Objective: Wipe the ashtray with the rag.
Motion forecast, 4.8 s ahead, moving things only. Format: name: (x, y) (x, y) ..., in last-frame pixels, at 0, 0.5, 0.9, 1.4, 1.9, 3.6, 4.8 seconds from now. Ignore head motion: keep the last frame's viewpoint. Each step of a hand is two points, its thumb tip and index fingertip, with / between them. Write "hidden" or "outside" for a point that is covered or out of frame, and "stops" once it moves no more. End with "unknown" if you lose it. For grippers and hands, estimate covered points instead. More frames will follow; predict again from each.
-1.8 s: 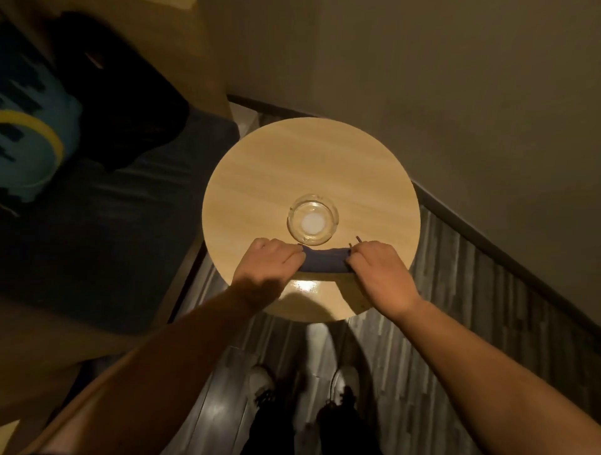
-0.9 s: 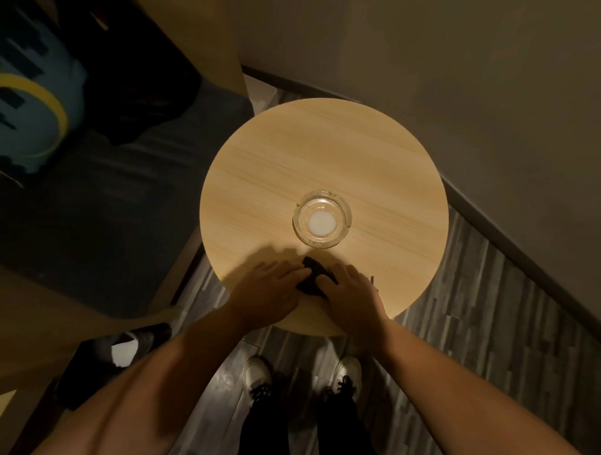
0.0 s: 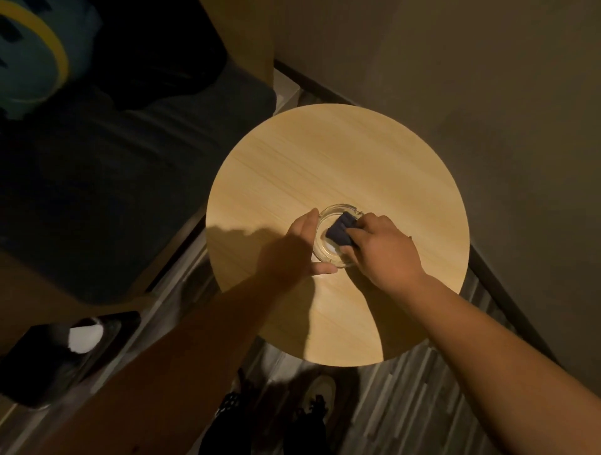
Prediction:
clear glass ashtray: (340, 235) (340, 235) (340, 236) (343, 241) (357, 251) (353, 254) (357, 251)
dark blue rag: (351, 235) (339, 242) (340, 238) (338, 237) (378, 274) (358, 270) (376, 275)
left hand: (335, 267)/(314, 209) (338, 266)/(320, 208) (338, 262)/(325, 219) (330, 249)/(318, 221) (335, 250)/(337, 229) (335, 269)/(329, 255) (336, 238)/(333, 236)
right hand: (344, 246)/(351, 237) (338, 244)/(334, 237) (341, 238)/(339, 226) (339, 240)/(335, 234) (371, 245)/(371, 247) (352, 258)/(345, 252) (373, 252)/(369, 248)

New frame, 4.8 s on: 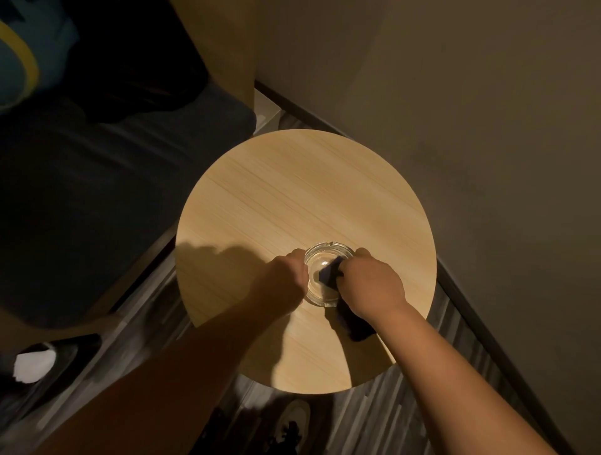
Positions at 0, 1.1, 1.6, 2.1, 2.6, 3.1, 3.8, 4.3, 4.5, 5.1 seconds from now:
clear glass ashtray: (330, 274) (330, 274) (329, 273) (328, 272) (322, 260) (328, 264) (311, 258) (319, 266) (325, 274) (315, 279)
dark blue rag: (347, 298) (370, 302) (365, 287) (370, 278) (359, 289) (355, 245) (358, 283) (337, 239) (329, 243) (349, 270)
left hand: (309, 261)/(306, 259) (327, 293)/(321, 275) (317, 317)/(323, 308) (299, 277)/(299, 284) (325, 280)/(319, 292) (313, 288)/(318, 292) (305, 313)/(310, 293) (301, 306)/(311, 296) (297, 303)/(308, 303) (317, 333)/(322, 318)
right hand: (345, 276)/(342, 271) (384, 282)/(373, 284) (371, 262)/(362, 269) (354, 259)/(363, 269) (359, 264)/(357, 278) (339, 229)/(340, 240) (351, 255)/(352, 270) (324, 230)/(324, 240) (321, 237)/(322, 247) (340, 251)/(338, 263)

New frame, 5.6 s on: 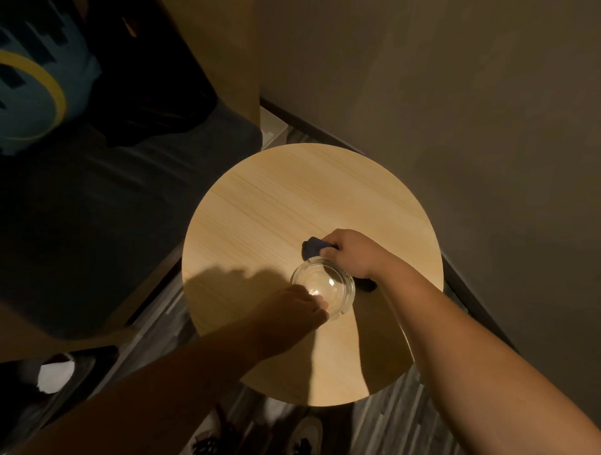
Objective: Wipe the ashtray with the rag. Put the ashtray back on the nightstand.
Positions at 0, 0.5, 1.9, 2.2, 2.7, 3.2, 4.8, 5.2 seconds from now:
clear glass ashtray: (322, 287) (326, 286) (320, 283) (318, 281) (295, 257) (294, 256) (296, 257) (275, 259)
dark blue rag: (334, 260) (348, 267) (359, 256) (389, 251) (367, 308) (357, 322) (352, 332) (352, 332)
left hand: (305, 327)/(322, 314) (297, 310)/(308, 302) (311, 323)/(319, 321) (308, 325)/(316, 315) (283, 290)/(291, 281) (338, 367)/(350, 349) (262, 273)/(261, 275) (249, 263)/(239, 259)
right hand: (322, 249)/(327, 262) (339, 253)/(341, 268) (354, 232)/(349, 243) (386, 252)/(381, 241) (349, 328)/(349, 314) (367, 356)/(372, 333) (320, 251)/(320, 263) (302, 248)/(300, 260)

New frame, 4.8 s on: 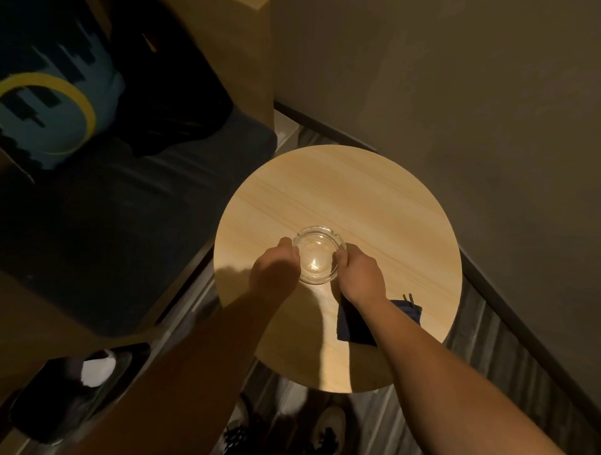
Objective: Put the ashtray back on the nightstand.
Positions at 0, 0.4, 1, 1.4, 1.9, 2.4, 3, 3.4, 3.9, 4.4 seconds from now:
clear glass ashtray: (318, 254) (300, 257) (21, 439) outside outside outside outside outside outside outside
left hand: (287, 270)/(287, 272) (277, 262)/(267, 258) outside outside outside outside outside outside outside outside
right hand: (342, 248)/(341, 260) (326, 246)/(323, 257) (41, 402)/(65, 393) outside outside outside outside outside outside outside

